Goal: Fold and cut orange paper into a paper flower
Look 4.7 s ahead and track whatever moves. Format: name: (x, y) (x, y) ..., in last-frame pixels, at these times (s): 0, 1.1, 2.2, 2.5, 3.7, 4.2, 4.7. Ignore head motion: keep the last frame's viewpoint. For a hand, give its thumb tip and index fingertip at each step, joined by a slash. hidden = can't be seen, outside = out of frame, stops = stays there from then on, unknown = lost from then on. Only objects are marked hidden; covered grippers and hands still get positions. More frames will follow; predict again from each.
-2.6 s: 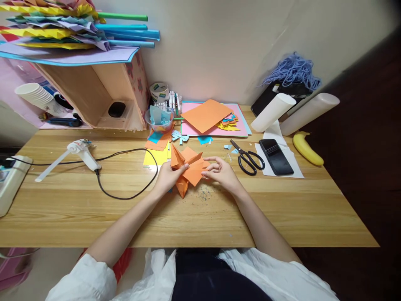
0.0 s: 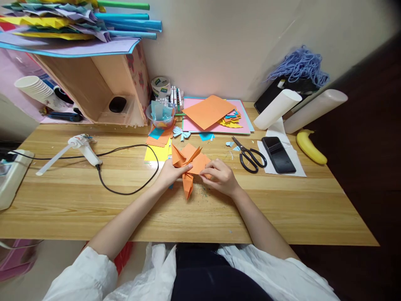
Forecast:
right hand: (202, 175)/(200, 176) (203, 174)/(199, 174) (198, 168)/(202, 171) (199, 168)/(204, 170) (199, 168)/(207, 162) (205, 162)/(209, 150) (202, 168)/(201, 165)

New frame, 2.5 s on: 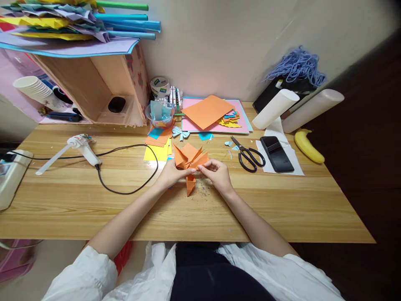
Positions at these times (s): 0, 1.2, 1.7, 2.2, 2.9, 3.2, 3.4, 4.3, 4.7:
left hand: (196, 170)/(193, 164) (196, 169)/(190, 161) (194, 168)/(190, 161) (195, 172)/(193, 164) (193, 171)/(191, 160) (190, 169)/(191, 158) (189, 169)/(191, 158) (189, 166)/(185, 169) (190, 166)/(188, 168)
right hand: (198, 167)/(203, 169) (198, 167)/(206, 161) (204, 161)/(208, 150) (201, 167)/(201, 164) (203, 170)/(199, 167) (203, 173)/(199, 171) (201, 177)/(198, 175) (199, 172)/(193, 165) (201, 173)/(192, 168)

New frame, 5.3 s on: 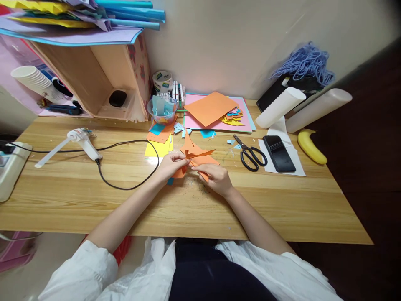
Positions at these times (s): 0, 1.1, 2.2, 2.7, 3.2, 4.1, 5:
right hand: (199, 173)/(191, 171) (204, 164)/(194, 167) (198, 167)/(197, 167) (201, 168)/(197, 169) (199, 171)/(199, 172) (201, 169)/(203, 171) (200, 168)/(201, 168)

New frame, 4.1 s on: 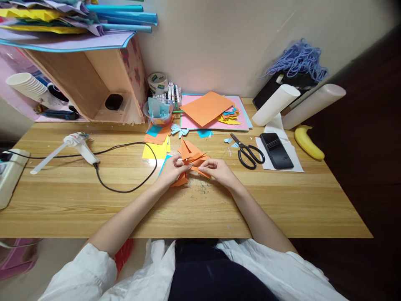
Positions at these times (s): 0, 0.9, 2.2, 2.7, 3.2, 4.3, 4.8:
left hand: (195, 166)/(192, 158) (192, 166)/(189, 155) (194, 168)/(192, 158) (195, 165)/(192, 163) (194, 161)/(192, 165) (194, 162)/(196, 170) (193, 160)/(193, 169)
right hand: (198, 169)/(200, 171) (197, 168)/(198, 168) (195, 169)/(196, 172) (194, 170)/(195, 174) (204, 160)/(210, 155) (204, 168)/(201, 169) (202, 167)/(202, 168)

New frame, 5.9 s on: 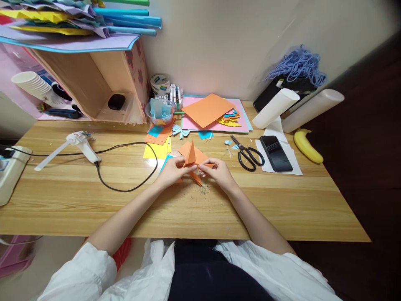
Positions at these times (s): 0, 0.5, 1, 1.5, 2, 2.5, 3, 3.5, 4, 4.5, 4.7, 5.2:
folded orange paper flower: (193, 161) (194, 158) (192, 157) (188, 154) (188, 151) (189, 152) (201, 147) (213, 131) (206, 130) (213, 135) (216, 135) (216, 136)
black scissors: (246, 153) (246, 153) (246, 153) (246, 153) (246, 153) (246, 153) (246, 153) (245, 151) (250, 154) (233, 165) stops
left hand: (197, 166)/(198, 165) (192, 162)/(190, 149) (202, 170)/(206, 167) (188, 156)/(189, 155) (193, 163)/(189, 162) (193, 163)/(192, 160) (207, 153)/(204, 152) (225, 129)/(219, 129) (215, 127)/(212, 128) (228, 132)/(220, 139) (232, 133)/(221, 142) (232, 134)/(221, 143)
right hand: (198, 166)/(201, 167) (206, 162)/(207, 163) (207, 167)/(200, 165) (196, 171)/(196, 157) (194, 166)/(194, 170) (196, 167)/(196, 171) (209, 156)/(207, 162) (246, 156)/(249, 151) (252, 147)/(236, 155) (237, 159)/(220, 166) (239, 157)/(222, 165) (238, 162)/(222, 168)

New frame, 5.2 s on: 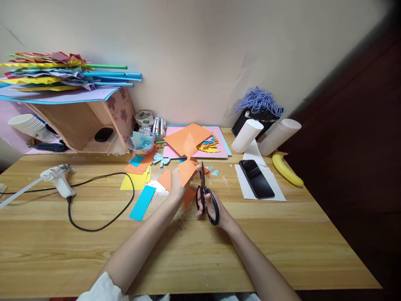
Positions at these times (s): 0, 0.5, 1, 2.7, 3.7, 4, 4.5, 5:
folded orange paper flower: (187, 168) (186, 169) (186, 169) (204, 178) (181, 165) (188, 169) stops
black scissors: (206, 196) (205, 197) (205, 196) (236, 184) (204, 200) stops
left hand: (201, 166)/(193, 174) (201, 167)/(194, 172) (199, 166)/(195, 172) (218, 186)/(216, 178) (188, 162)/(183, 158) (196, 168)/(196, 170) (198, 167)/(195, 165) (198, 168)/(193, 167)
right hand: (207, 195)/(198, 199) (203, 198)/(199, 200) (205, 197)/(199, 199) (221, 177)/(226, 180) (206, 196)/(193, 203) (210, 190)/(197, 200) (208, 194)/(200, 200) (203, 196)/(197, 198)

